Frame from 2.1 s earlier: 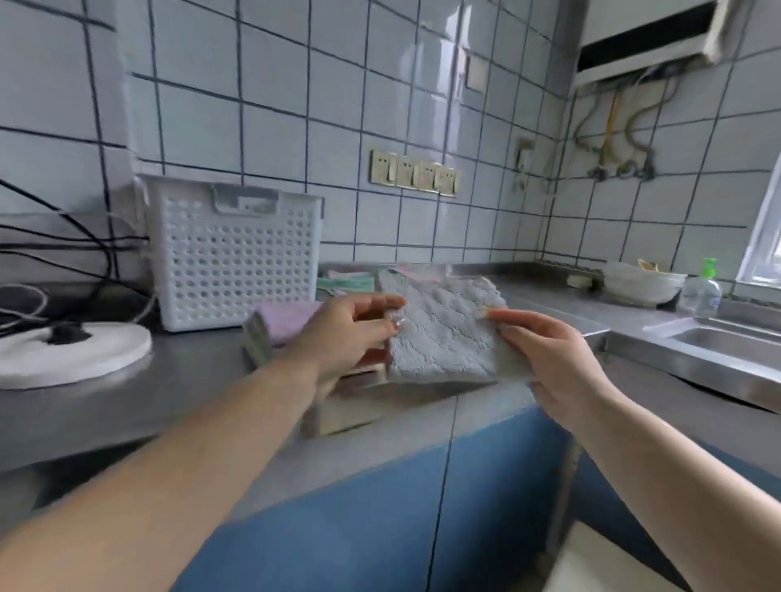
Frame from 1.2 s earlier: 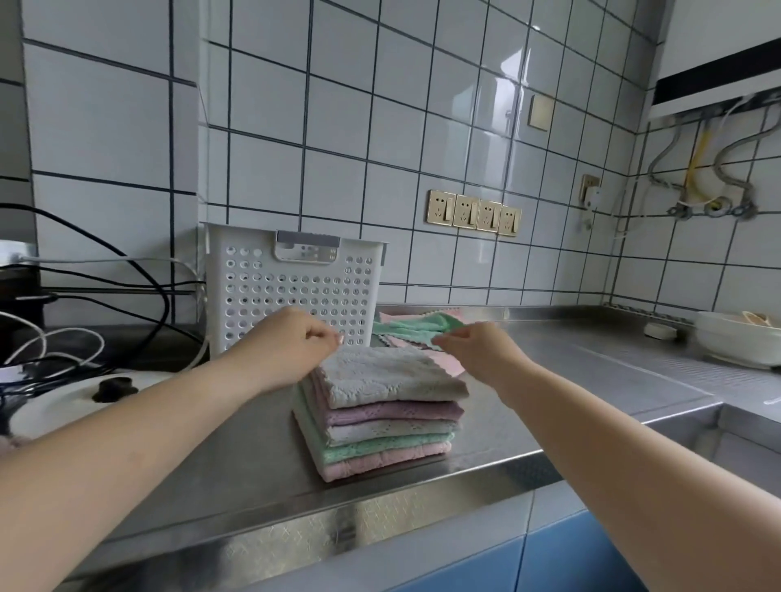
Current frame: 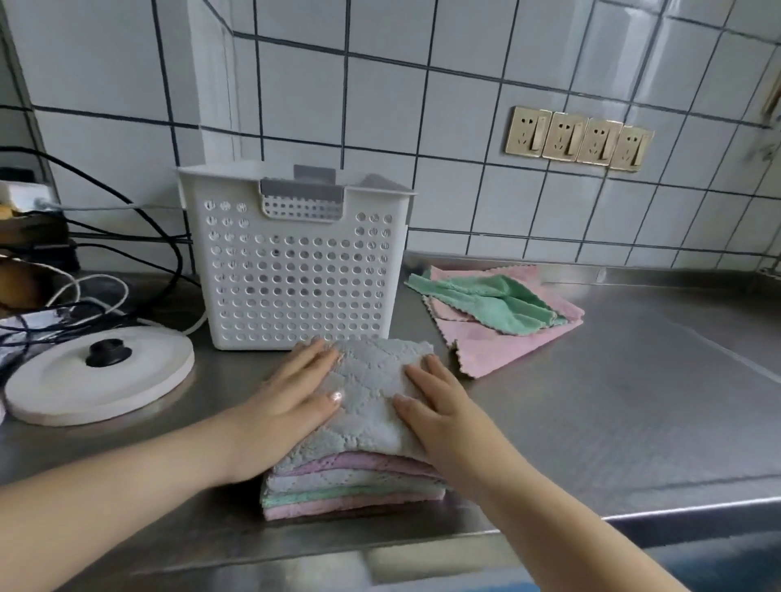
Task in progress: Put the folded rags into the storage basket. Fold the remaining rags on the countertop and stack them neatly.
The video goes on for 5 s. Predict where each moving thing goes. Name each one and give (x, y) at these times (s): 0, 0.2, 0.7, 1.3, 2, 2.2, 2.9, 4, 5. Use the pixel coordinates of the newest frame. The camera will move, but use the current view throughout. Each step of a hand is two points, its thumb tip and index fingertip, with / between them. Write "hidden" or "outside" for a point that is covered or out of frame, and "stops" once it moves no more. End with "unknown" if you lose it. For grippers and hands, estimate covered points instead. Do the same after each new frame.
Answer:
grey quilted rag: (366, 403) (366, 403) (364, 377) (386, 190) (319, 148) (309, 188) (306, 237) (293, 220) (301, 224)
stack of folded pastel rags: (354, 486) (354, 486) (363, 486) (395, 309) (316, 188) (308, 226) (310, 270) (309, 250) (290, 250)
left hand: (352, 384)/(344, 332) (325, 381)/(291, 332) (337, 352)/(328, 392) (366, 155)/(361, 219) (305, 118)/(286, 160) (291, 169)/(271, 199) (286, 223)/(264, 227) (261, 214)/(256, 219) (296, 181)/(295, 187)
right hand: (398, 393)/(399, 375) (404, 386)/(413, 355) (381, 371)/(398, 415) (438, 140)/(416, 198) (342, 144)/(341, 169) (325, 179)/(333, 209) (322, 241)/(327, 257) (326, 236)/(324, 241) (343, 176)/(344, 177)

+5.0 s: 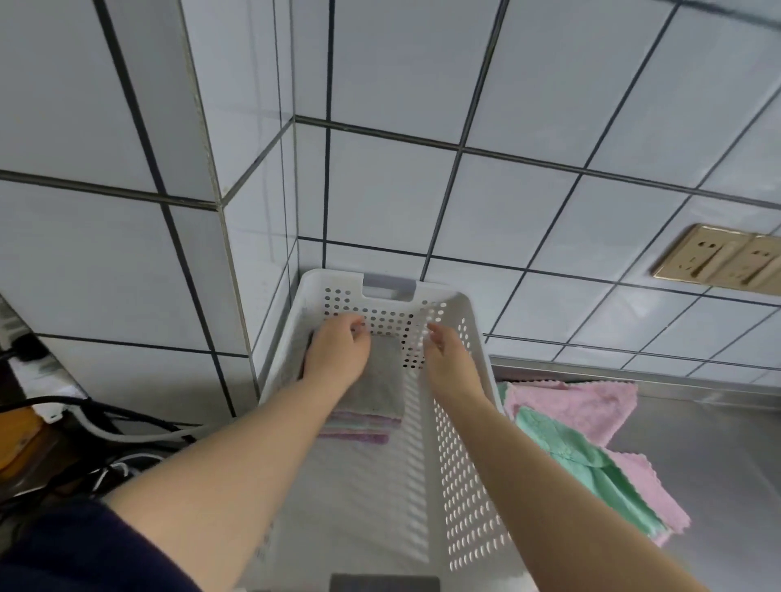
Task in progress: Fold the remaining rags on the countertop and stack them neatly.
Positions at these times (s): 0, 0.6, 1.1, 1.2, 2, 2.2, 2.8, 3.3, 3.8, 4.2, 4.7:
green and pink rag: (583, 464) (583, 464) (588, 496) (583, 498) (623, 470) (691, 487) outside outside outside outside outside
left hand: (368, 324)/(364, 314) (689, 411)/(691, 406) (594, 473)/(588, 458) (594, 468)/(590, 442) (621, 434)/(605, 412) (665, 442)/(652, 418) outside outside outside outside outside
right hand: (430, 338)/(428, 317) (717, 476)/(686, 460) (657, 505)/(633, 477) (643, 510)/(617, 477) (734, 431)/(711, 405) outside outside outside outside outside outside

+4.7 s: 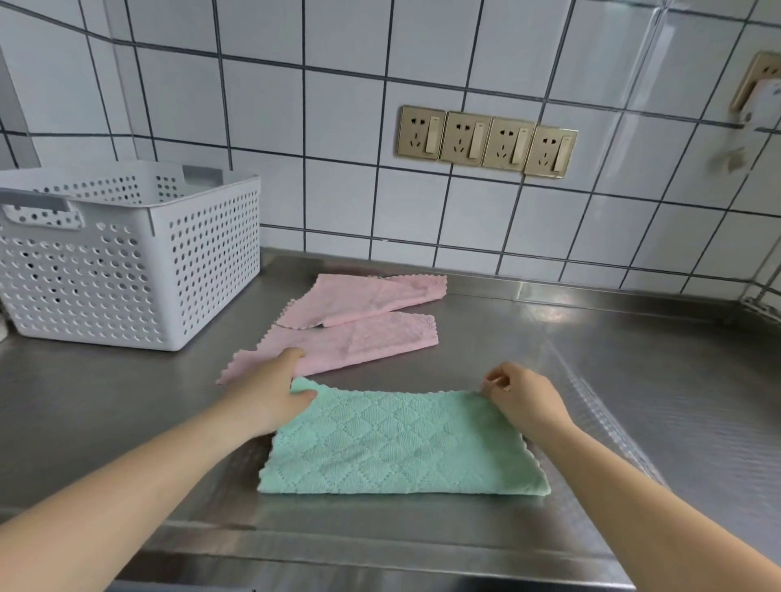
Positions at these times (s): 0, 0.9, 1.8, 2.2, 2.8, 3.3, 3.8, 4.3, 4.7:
green and pink rag: (400, 442) (411, 446) (414, 519) (415, 550) (404, 423) (398, 429) (394, 452) (394, 452) (386, 436)
left hand: (314, 388)/(304, 347) (381, 443)/(379, 404) (338, 485)/(364, 479) (316, 564)/(394, 509) (362, 384)/(353, 346) (370, 409)/(370, 390) (387, 400)/(390, 365) (381, 408)/(362, 370) (364, 412)/(362, 378)
right hand: (486, 381)/(486, 378) (457, 426)/(465, 398) (483, 478)/(443, 464) (482, 584)/(438, 511) (447, 379)/(456, 407) (439, 395)/(449, 409) (404, 397)/(396, 378) (419, 402)/(439, 375) (434, 420)/(434, 387)

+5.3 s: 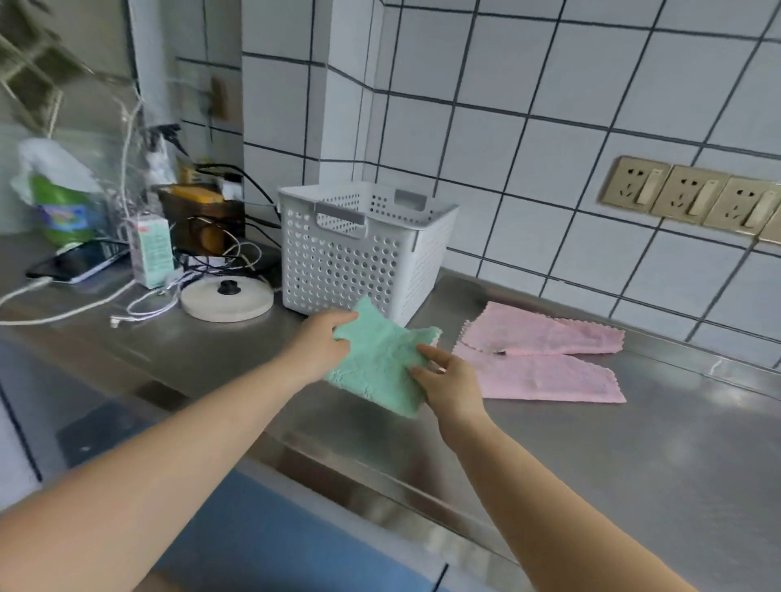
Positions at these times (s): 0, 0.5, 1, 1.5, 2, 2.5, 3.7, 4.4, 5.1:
green and pink rag: (381, 358) (321, 362) (370, 365) stops
green and pink rag: (537, 377) (537, 377) (537, 377) (547, 368) (556, 314) (598, 337) (620, 257) (588, 515) (575, 481)
left hand: (341, 337)/(355, 306) (287, 351)/(297, 333) (392, 355)/(414, 346) (482, 364)/(484, 367) (579, 228)/(583, 233) (595, 167)/(595, 173) (533, 152)/(534, 150) (473, 446)/(475, 452) (480, 385)/(480, 375)
right hand: (413, 369)/(418, 346) (355, 376)/(361, 366) (449, 380)/(446, 373) (469, 389)/(473, 371) (580, 239)/(572, 249) (633, 217)/(629, 205) (765, 204)/(753, 211) (727, 549)/(745, 591) (681, 465)/(687, 490)

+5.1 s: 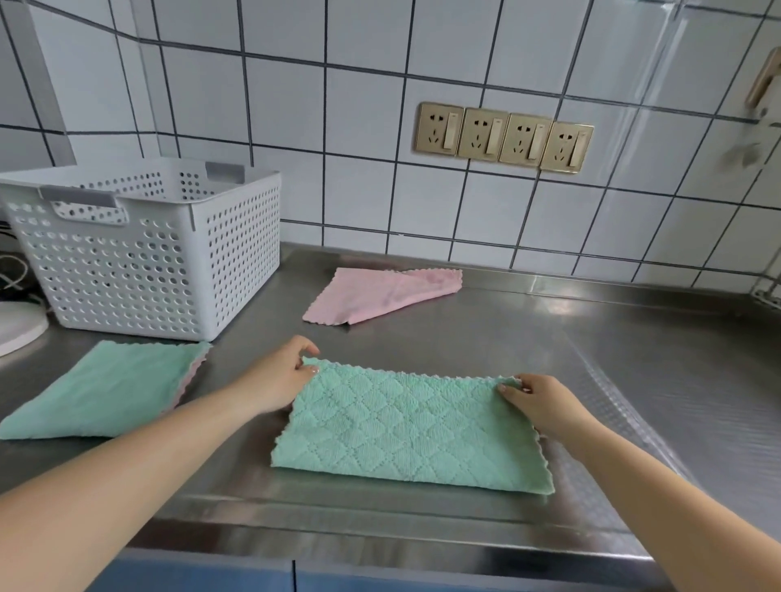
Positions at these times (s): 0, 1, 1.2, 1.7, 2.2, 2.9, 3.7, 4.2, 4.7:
green and pink rag: (412, 427) (407, 431) (407, 431) (413, 437) (382, 464) (384, 446) (391, 406) (386, 409) (386, 409)
left hand: (316, 361)/(318, 350) (379, 408)/(366, 371) (360, 406)/(352, 370) (394, 487)/(394, 490) (319, 432)/(335, 430) (332, 509)/(353, 477) (356, 397)/(349, 366) (355, 369)/(364, 344) (365, 394)/(363, 359)
right hand: (499, 383)/(506, 402) (426, 419)/(442, 384) (453, 421)/(471, 390) (437, 397)/(403, 401) (444, 422)/(419, 429) (444, 457)/(451, 491) (430, 380)/(432, 398) (408, 367)/(407, 349) (391, 398)/(409, 369)

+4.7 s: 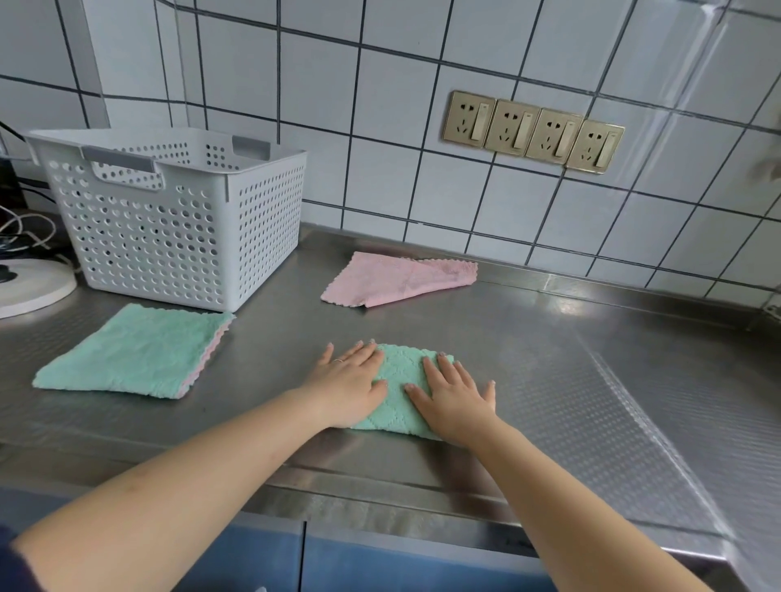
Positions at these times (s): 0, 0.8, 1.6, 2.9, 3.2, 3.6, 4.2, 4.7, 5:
green and pink rag: (400, 391) (366, 368) (152, 338) (128, 338) stops
green and pink rag: (394, 278) (394, 278) (394, 278) (394, 278) (394, 278) (401, 272) (390, 287) (398, 278) (434, 285)
left hand: (382, 374)/(381, 341) (323, 356)/(331, 326) (91, 324)/(106, 295) (244, 315)/(252, 314) (320, 306)/(338, 304) (348, 291)/(364, 286) (376, 193)/(396, 189) (350, 160)/(358, 143) (343, 150)/(347, 146)
right hand: (407, 380)/(424, 354) (394, 372)/(399, 345) (180, 336)/(196, 316) (272, 331)/(281, 320) (350, 327)/(356, 321) (366, 297)/(373, 279) (432, 225)/(424, 206) (519, 244)/(506, 245) (552, 194)/(564, 210)

